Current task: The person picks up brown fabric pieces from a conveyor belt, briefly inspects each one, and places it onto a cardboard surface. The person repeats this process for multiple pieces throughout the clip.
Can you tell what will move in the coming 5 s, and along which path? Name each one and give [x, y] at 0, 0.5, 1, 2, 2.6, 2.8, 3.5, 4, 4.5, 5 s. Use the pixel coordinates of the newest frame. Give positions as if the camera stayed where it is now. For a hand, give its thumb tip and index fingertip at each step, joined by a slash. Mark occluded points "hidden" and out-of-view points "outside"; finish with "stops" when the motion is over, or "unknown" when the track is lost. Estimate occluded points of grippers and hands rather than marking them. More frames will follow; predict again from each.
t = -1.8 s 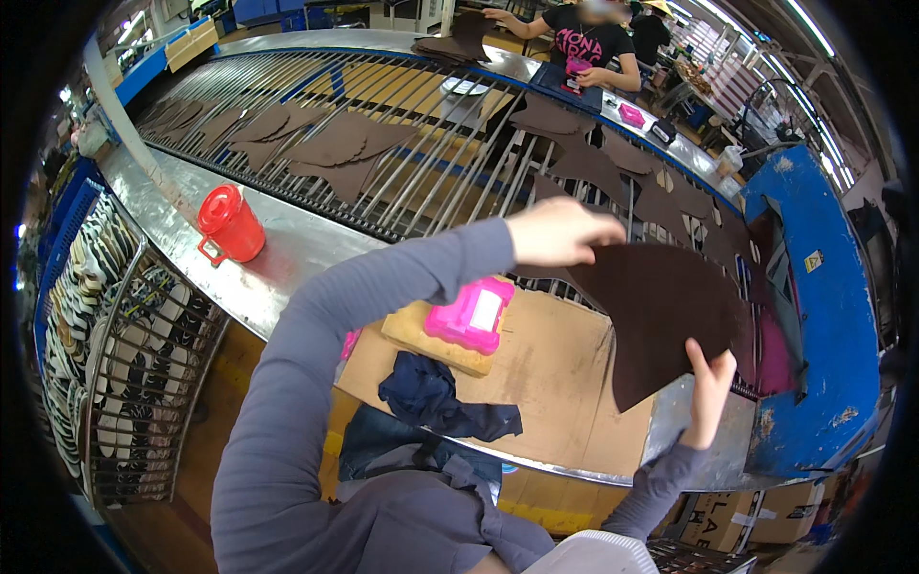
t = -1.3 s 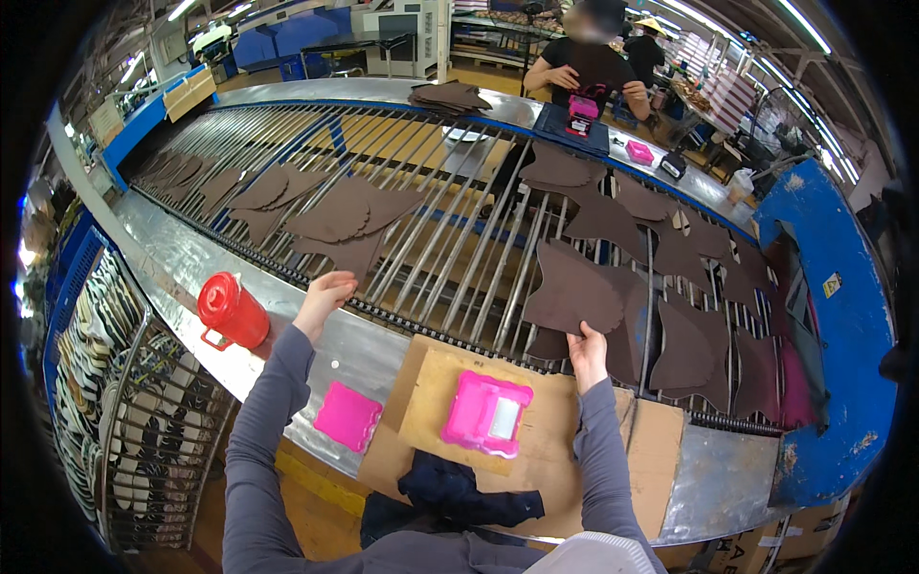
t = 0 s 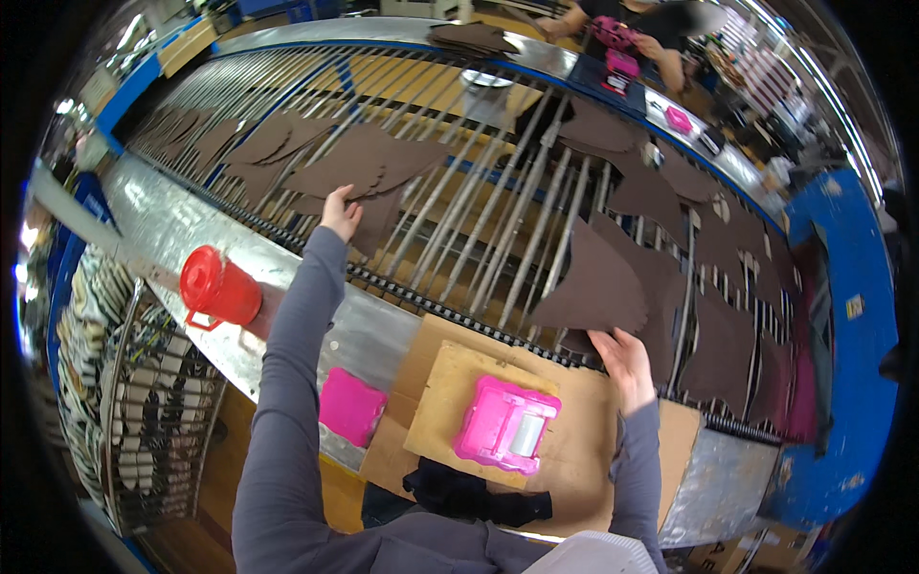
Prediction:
brown scalloped fabric piece: [593, 287] [626, 304] stops
brown scalloped fabric piece: [345, 162] [354, 163] [365, 125] outside outside outside [667, 512] [757, 524] [602, 264] [593, 361]
left hand: [348, 184]/[339, 185] [348, 178]/[344, 179] [356, 148]/[365, 141] [344, 385]/[340, 364] [367, 382]/[369, 366] [406, 388]/[411, 370] [579, 425]/[590, 405] [639, 331]/[642, 292] [501, 238]/[504, 227] [449, 235]/[434, 231]
right hand: [616, 328]/[603, 325] [678, 389]/[675, 369] [668, 390]/[672, 372] [544, 413]/[553, 396] [537, 412]/[543, 400] [564, 420]/[573, 409] [653, 454]/[664, 444] [781, 417]/[803, 390] [694, 464]/[706, 448] [692, 476]/[704, 462]

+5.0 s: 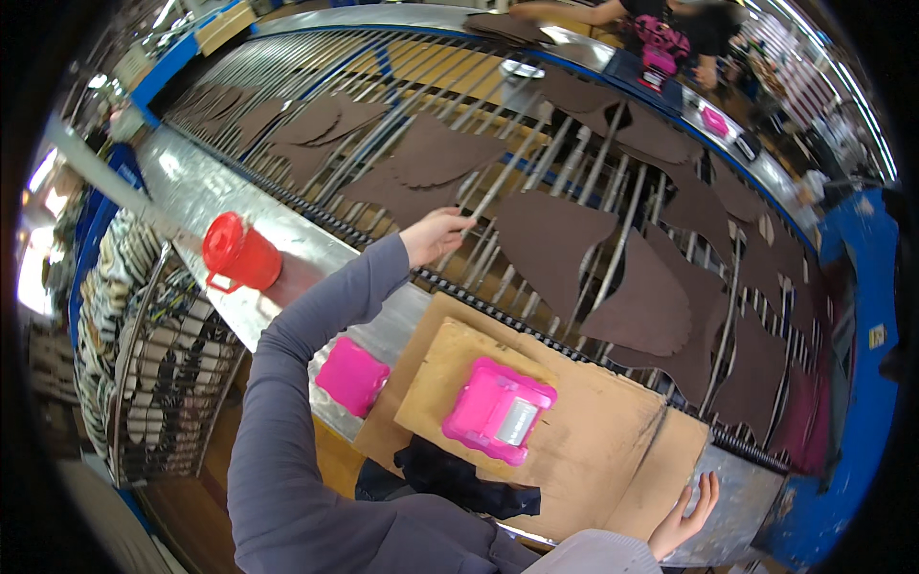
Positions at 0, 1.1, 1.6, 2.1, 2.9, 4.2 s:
brown scalloped fabric piece: [441, 152] [424, 219] [477, 313] [454, 327] [628, 441] [566, 281]
brown scalloped fabric piece: [385, 184] [385, 184] [385, 184] [385, 184] [385, 184] [432, 191]
left hand: [468, 218]/[455, 214] [316, 100]/[301, 25] [365, 340]/[368, 318] [360, 341]/[362, 324] [551, 426]/[570, 408] [433, 205]/[419, 195]
right hand: [691, 491]/[705, 477] [591, 363]/[689, 291] [538, 399]/[544, 373] [521, 399]/[526, 382] [626, 461]/[640, 454] [619, 344]/[623, 332]

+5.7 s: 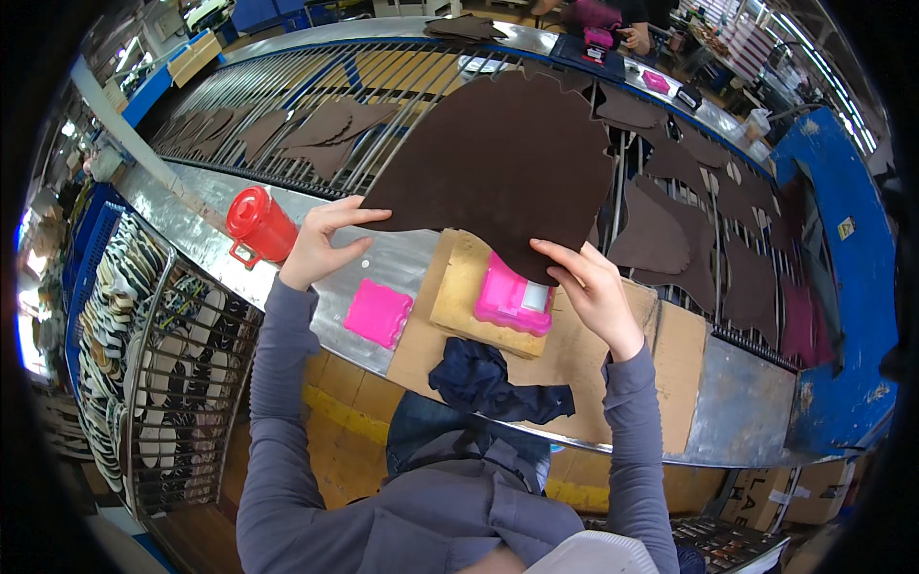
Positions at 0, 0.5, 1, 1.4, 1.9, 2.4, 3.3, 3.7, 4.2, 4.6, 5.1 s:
brown scalloped fabric piece: [495, 165] [467, 187] [520, 245] [615, 297] [704, 331] [653, 175] [580, 181] [604, 172] stops
brown scalloped fabric piece: [468, 145] [468, 145] [468, 145] [468, 145] [468, 145] [468, 145] [462, 131] [511, 47] [564, 138] [481, 184] [466, 205]
left hand: [372, 235]/[381, 213] [369, 238]/[383, 224] [421, 254]/[438, 245] [507, 279]/[527, 275] [608, 287]/[621, 288] [600, 95]/[610, 90] [445, 146]/[439, 136] [441, 93]/[469, 75] [445, 159]/[453, 116] [400, 232]/[418, 212] [382, 234]/[399, 220]
right hand: [555, 272]/[539, 243] [536, 271]/[514, 249] [588, 307]/[564, 283] [626, 342]/[620, 326] [744, 374]/[751, 361] [688, 201]/[687, 193] [587, 200]/[585, 199] [607, 180]/[643, 146] [595, 236]/[595, 223] [546, 262]/[561, 261] [528, 270]/[528, 258]

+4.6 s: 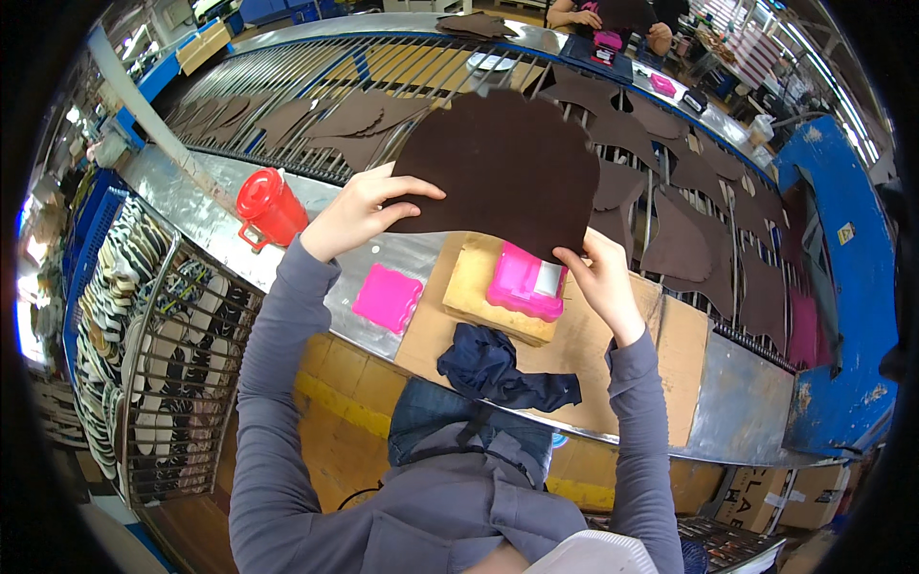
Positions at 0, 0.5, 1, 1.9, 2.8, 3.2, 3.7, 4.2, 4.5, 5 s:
brown scalloped fabric piece: [500, 169] [484, 190] [527, 226] [695, 319] [585, 192] [586, 196] [586, 197] [600, 203] stops
brown scalloped fabric piece: [349, 113] [349, 113] [349, 113] [349, 113] [349, 113] [349, 113] [349, 113] [349, 113] [349, 113] [404, 110]
left hand: [418, 214]/[437, 195] [400, 216]/[418, 202] [446, 234]/[463, 225] [627, 284]/[644, 286] [353, 240]/[355, 229] [363, 237]/[364, 227] [336, 249]/[337, 240] [360, 193]/[359, 184] [386, 164]/[380, 162] [384, 114]/[385, 92]
right hand: [558, 250]/[572, 249] [540, 257]/[540, 246] [578, 279]/[579, 266] [717, 363]/[721, 354] [601, 225]/[603, 217] [603, 226]/[607, 220] [599, 230]/[605, 225] [654, 260]/[666, 257] [693, 319]/[703, 313] [664, 281]/[664, 270]

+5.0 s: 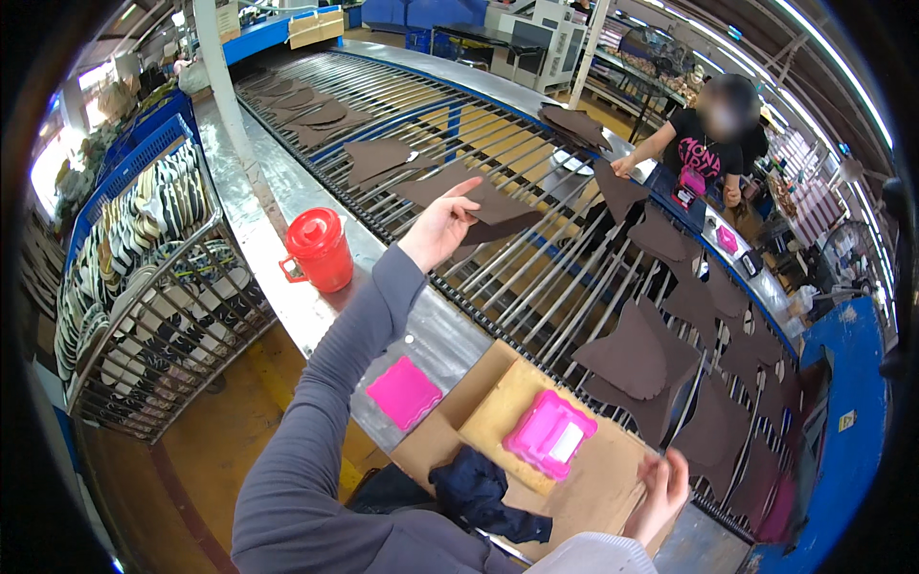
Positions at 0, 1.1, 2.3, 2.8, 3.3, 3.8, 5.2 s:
brown scalloped fabric piece: [491, 212] [551, 356] [586, 418] [655, 474] [725, 349] [581, 284] [589, 320]
brown scalloped fabric piece: [454, 239] [454, 239] [454, 239] [454, 239] [454, 239] [454, 239] [495, 249]
left hand: [470, 209]/[478, 183] [438, 367]/[443, 333] [504, 381]/[526, 383] [585, 438]/[602, 442] [649, 363]/[686, 324] [561, 299]/[559, 277] [484, 248]/[478, 238]
right hand: [665, 465]/[669, 452] [596, 432]/[601, 403] [600, 470]/[598, 452] [648, 510]/[653, 503] [775, 425]/[785, 392] [680, 483]/[688, 467] [661, 505]/[665, 491]

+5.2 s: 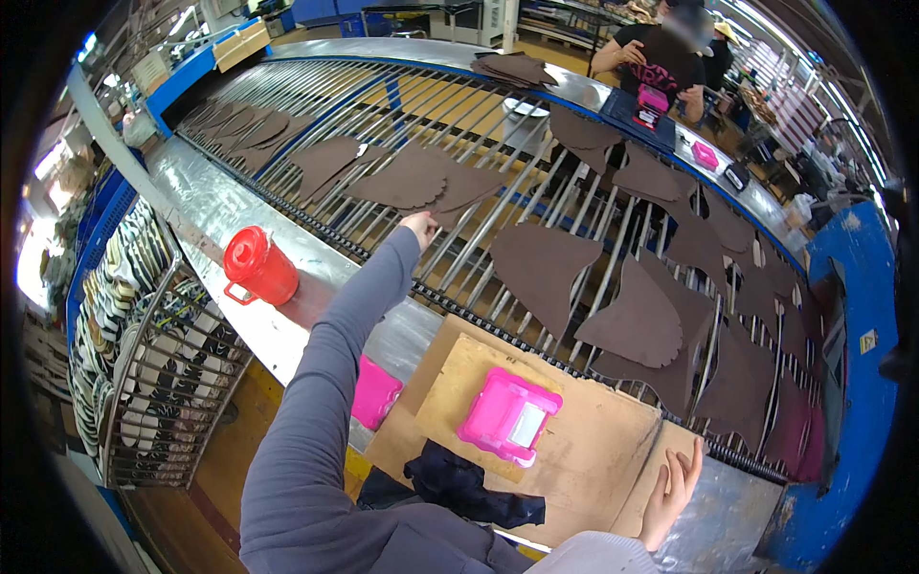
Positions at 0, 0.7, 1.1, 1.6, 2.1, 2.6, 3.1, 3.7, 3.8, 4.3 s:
brown scalloped fabric piece: [442, 217] [619, 305] [521, 376] [477, 350] [559, 415] [649, 471] [612, 284] [543, 292] stops
left hand: [436, 218]/[429, 209] [489, 335]/[547, 274] [400, 359]/[439, 337] [376, 348]/[405, 331] [453, 372]/[483, 375] [557, 425]/[594, 435] [528, 275]/[554, 265] [481, 293]/[497, 283] [482, 293]/[498, 284] [449, 227]/[438, 212]
right hand: [668, 470]/[671, 455] [673, 380]/[703, 331] [568, 410]/[566, 392] [535, 411]/[524, 395] [585, 445]/[578, 432] [661, 498]/[660, 489] [648, 359]/[653, 339] [578, 344]/[582, 334] [580, 344]/[583, 335] [686, 429]/[687, 421]

